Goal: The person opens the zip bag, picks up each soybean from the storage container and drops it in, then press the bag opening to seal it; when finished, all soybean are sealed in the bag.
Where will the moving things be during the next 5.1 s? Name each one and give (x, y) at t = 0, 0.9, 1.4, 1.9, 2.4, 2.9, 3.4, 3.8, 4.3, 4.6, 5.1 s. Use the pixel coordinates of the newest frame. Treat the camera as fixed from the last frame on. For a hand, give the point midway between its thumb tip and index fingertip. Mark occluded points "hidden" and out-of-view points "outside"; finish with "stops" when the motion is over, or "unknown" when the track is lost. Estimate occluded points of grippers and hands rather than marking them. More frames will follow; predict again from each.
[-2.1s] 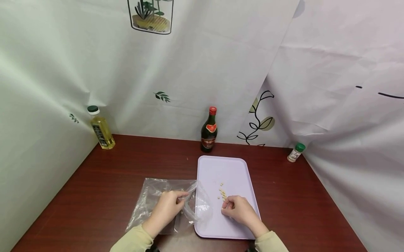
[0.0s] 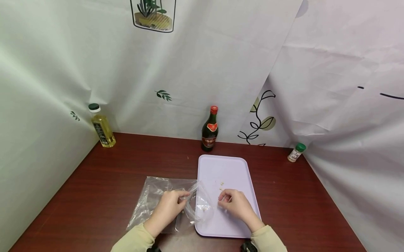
yellow soybean: hidden (226, 200) (226, 200) (226, 200) (226, 200) (226, 200) (227, 200) (226, 198) (217, 197) (211, 199) (208, 198)
right hand: (217, 205) (227, 201) (227, 200) (227, 199) (226, 198) (227, 203) (227, 204) (227, 200) (217, 201) (210, 203) (206, 202)

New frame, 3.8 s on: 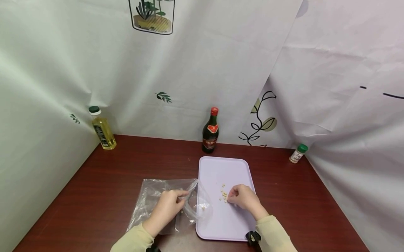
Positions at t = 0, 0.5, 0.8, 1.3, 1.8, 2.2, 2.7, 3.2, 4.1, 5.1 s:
yellow soybean: (227, 200) (218, 200) (212, 201) (208, 200) hidden hidden hidden hidden hidden hidden
yellow soybean: hidden hidden hidden hidden hidden hidden (227, 200) (227, 200) (227, 200) (218, 202)
right hand: (228, 203) (217, 203) (211, 205) (207, 204) (215, 200) (222, 200) (226, 201) (228, 201) (227, 202) (217, 205)

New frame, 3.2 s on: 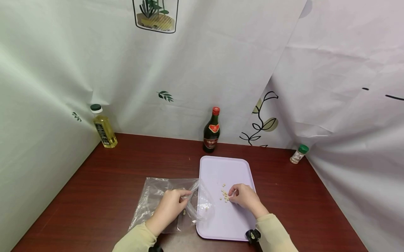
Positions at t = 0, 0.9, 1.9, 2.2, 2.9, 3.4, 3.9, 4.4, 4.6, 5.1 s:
yellow soybean: (228, 200) (228, 200) (219, 201) (215, 202) hidden hidden hidden hidden hidden hidden
right hand: (228, 201) (228, 201) (218, 205) (215, 206) (213, 205) (220, 203) (226, 201) (230, 200) (229, 202) (228, 204)

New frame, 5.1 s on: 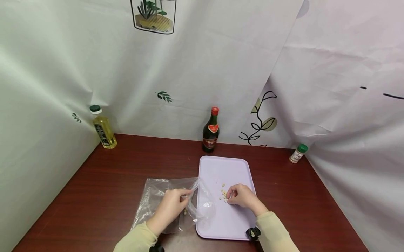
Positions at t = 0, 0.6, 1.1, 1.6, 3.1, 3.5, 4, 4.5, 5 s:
right hand: (227, 203) (227, 204) (227, 203) (223, 202) (213, 204) (219, 201) (224, 200) (225, 204) (225, 205)

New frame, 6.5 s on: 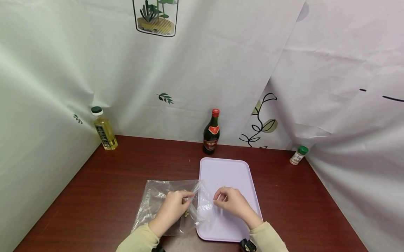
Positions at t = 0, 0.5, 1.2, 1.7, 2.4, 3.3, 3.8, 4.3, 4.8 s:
yellow soybean: hidden hidden hidden hidden hidden (221, 201) (221, 201) (222, 231) (222, 231)
right hand: (213, 205) (210, 208) (214, 204) (218, 201) (221, 201) stops

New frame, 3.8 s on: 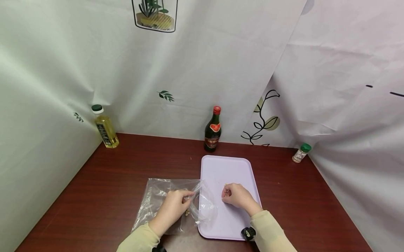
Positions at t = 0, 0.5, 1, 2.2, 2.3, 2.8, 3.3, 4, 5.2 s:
yellow soybean: (222, 200) (223, 230) stops
yellow soybean: hidden hidden (225, 197) (220, 199) (219, 199) (214, 203) (213, 204) stops
right hand: (222, 201) (221, 202) (224, 201) (220, 203) (219, 204) (212, 207) (213, 204) (224, 200) (228, 196)

